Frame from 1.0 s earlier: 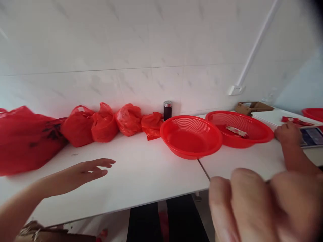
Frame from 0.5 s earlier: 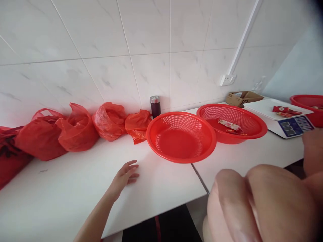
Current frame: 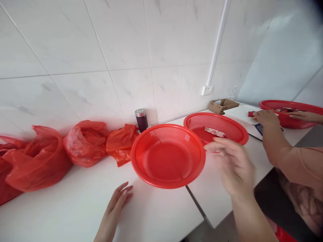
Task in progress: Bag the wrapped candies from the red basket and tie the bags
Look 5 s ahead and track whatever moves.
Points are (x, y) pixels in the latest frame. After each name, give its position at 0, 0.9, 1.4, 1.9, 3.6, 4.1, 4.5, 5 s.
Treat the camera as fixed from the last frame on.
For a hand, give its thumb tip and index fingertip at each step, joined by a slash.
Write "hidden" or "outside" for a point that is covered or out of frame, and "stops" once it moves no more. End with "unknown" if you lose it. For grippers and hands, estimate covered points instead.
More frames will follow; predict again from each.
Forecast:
round red plastic basket: (168, 156) (171, 162) (211, 129) stops
large red plastic basket: (216, 130) (223, 138) (221, 153) (218, 175) (186, 162) stops
thin red plastic bag: (121, 143) (121, 143) (121, 143) (123, 155) (109, 208) (122, 202) (125, 204) (121, 204)
left hand: (126, 188)/(128, 183) (144, 176)/(139, 165) (161, 148)/(163, 144) (124, 178)/(126, 169) (84, 188)/(88, 181) (121, 237)/(122, 221) (115, 240)/(117, 230) (96, 241)/outside
right hand: (211, 152)/(211, 139) (228, 156)/(231, 154) unknown

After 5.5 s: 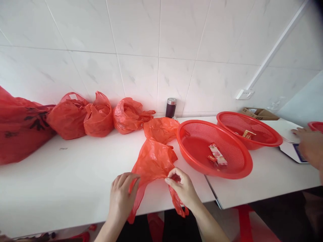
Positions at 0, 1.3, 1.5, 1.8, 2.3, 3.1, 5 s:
thin red plastic bag: (153, 165) (155, 188) (162, 190) (154, 200) (143, 193) (147, 182) (161, 187)
long pink and white candy packet: (218, 155) (218, 155) (218, 155) (218, 155) (218, 155) (218, 155) (211, 142)
left hand: (140, 181)/(143, 179) (143, 182)/(135, 166) (139, 178)/(141, 174) (140, 180)/(142, 183) (115, 183)/(119, 178) (132, 185)/(127, 169) (147, 182)/(138, 170)
right hand: (166, 178)/(168, 180) (168, 167)/(171, 167) (176, 163)/(177, 164) (170, 182)/(165, 180) (179, 191)/(170, 183) (176, 184)/(164, 158) (210, 146)/(210, 144)

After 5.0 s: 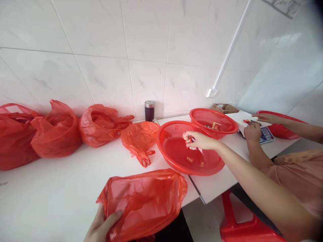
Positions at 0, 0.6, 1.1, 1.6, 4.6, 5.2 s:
long pink and white candy packet: (190, 141) (144, 186) (147, 186) stops
left hand: (123, 204)/(115, 189) (126, 197)/(121, 185) (123, 200)/(119, 187) (120, 202)/(115, 187) (116, 214)/(110, 196) (116, 215)/(109, 195)
right hand: (188, 146)/(188, 143) (152, 186)/(135, 185) (185, 147)/(181, 140) unknown

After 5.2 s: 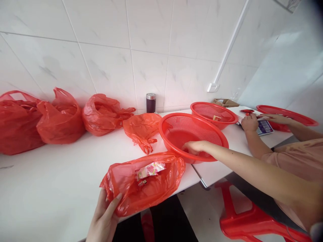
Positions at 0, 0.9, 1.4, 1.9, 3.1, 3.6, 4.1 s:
thin red plastic bag: (144, 183) (143, 185) (129, 194) (124, 168) (106, 189) (107, 173) (114, 186)
small red and gold wrapped candies: hidden (148, 159) (131, 183) hidden hidden hidden hidden
left hand: (121, 189)/(113, 175) (123, 183)/(117, 170) (91, 195)/(89, 194) unknown
right hand: (185, 152)/(185, 150) (146, 164)/(144, 161) (165, 186)/(161, 182) (158, 124)/(161, 119) (104, 128)/(91, 121) (106, 126)/(102, 124) (112, 145)/(110, 151)

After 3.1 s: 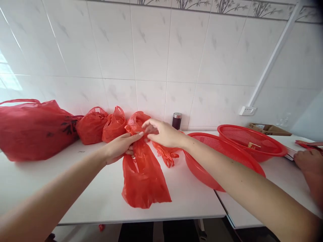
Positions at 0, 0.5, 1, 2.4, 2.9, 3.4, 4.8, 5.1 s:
thin red plastic bag: (144, 176) (146, 164) (150, 176) (150, 173) (149, 176) (144, 175) (42, 182) (64, 174)
left hand: (146, 133)/(137, 145) (146, 153)/(147, 154) (144, 147)/(148, 146) (138, 161)/(134, 170) (140, 163)/(134, 168) (126, 162)/(120, 170) (28, 171)/(24, 171) (95, 154)/(87, 161)
right hand: (148, 134)/(142, 129) (151, 133)/(148, 132) (149, 148)/(147, 152) (167, 174)/(164, 172) (165, 177)/(163, 177) (163, 178)/(165, 179) (164, 178)/(165, 172) (164, 176)/(162, 177)

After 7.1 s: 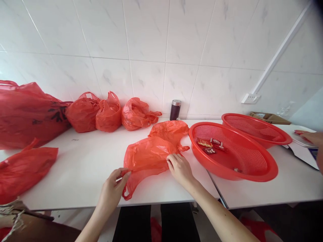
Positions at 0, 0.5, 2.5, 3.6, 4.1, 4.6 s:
thin red plastic bag: (149, 158) (149, 173) (161, 177) (165, 184) (163, 185) (162, 186)
bunch of red and orange wrapped candies: (206, 146) (206, 146) hidden (208, 152) (212, 154) hidden
left hand: (130, 172)/(131, 174) (112, 171)/(115, 169) (137, 158)/(138, 151) (139, 164)/(141, 154) (135, 165)/(138, 155) (136, 165)/(139, 155)
right hand: (172, 161)/(168, 163) (164, 179)/(159, 170) unknown

